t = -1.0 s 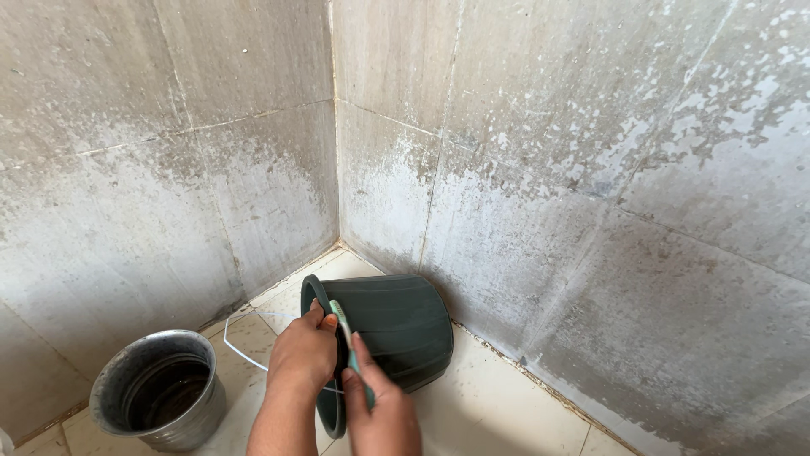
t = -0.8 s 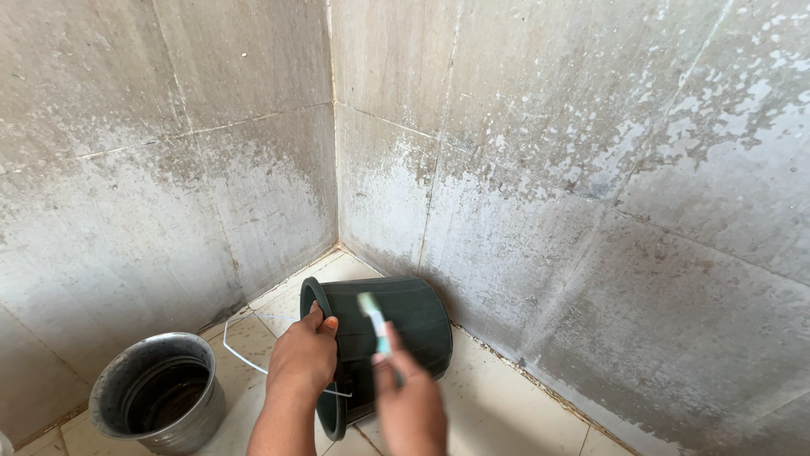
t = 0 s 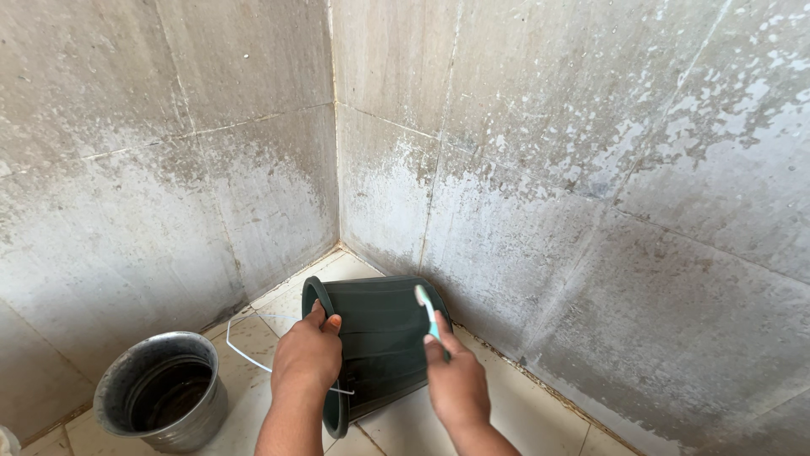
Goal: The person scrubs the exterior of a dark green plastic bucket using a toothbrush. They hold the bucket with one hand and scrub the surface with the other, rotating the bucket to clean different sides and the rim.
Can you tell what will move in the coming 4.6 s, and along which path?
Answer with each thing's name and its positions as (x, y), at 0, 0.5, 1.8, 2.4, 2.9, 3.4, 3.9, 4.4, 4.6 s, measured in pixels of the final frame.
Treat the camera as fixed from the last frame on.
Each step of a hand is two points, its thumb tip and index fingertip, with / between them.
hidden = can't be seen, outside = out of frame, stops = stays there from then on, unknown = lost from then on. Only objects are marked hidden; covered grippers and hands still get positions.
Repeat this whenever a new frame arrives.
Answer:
dark green plastic bucket: (376, 345) (373, 344) (375, 341) (365, 337) (365, 337) (358, 334) (377, 333) (379, 328) (371, 340)
teal and white toothbrush: (432, 320) (357, 334) (349, 338) (420, 323) (403, 323) (428, 322) (349, 328) (347, 330) (401, 319)
left hand: (331, 317)/(318, 301) (319, 312)/(303, 304) (317, 325)/(303, 295) (313, 320)/(228, 374) (307, 315)/(331, 336) (321, 315)/(328, 338) (329, 312)/(343, 333) (328, 305)/(338, 330) (327, 303)/(329, 331)
right hand: (424, 340)/(432, 319) (365, 362)/(370, 331) (356, 366)/(361, 330) (419, 346)/(426, 325) (398, 343)/(407, 319) (420, 344)/(430, 323) (357, 344)/(361, 316) (355, 353)/(361, 322) (400, 342)/(406, 320)

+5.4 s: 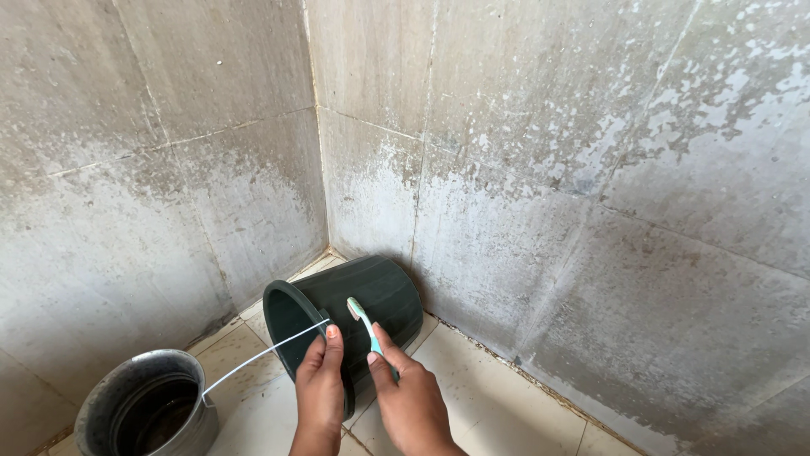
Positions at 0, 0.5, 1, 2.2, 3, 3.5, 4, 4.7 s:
dark green plastic bucket: (346, 324) (369, 342) (366, 345) (367, 341) (366, 354) (370, 347) (363, 350) (362, 345)
teal and white toothbrush: (370, 332) (379, 328) (423, 324) (389, 330) (403, 327) (338, 339) (400, 323) (415, 328)
left hand: (326, 334)/(347, 336) (314, 319)/(337, 327) (319, 317)/(342, 324) (321, 318)/(338, 339) (321, 311)/(336, 337) (315, 323)/(327, 330) (325, 334)/(309, 323) (322, 323)/(315, 329)
right hand: (372, 358)/(375, 329) (376, 351)/(386, 322) (414, 347)/(424, 324) (386, 360)/(398, 331) (398, 352)/(409, 326) (343, 367)/(349, 333) (395, 349)/(404, 323) (405, 350)/(416, 323)

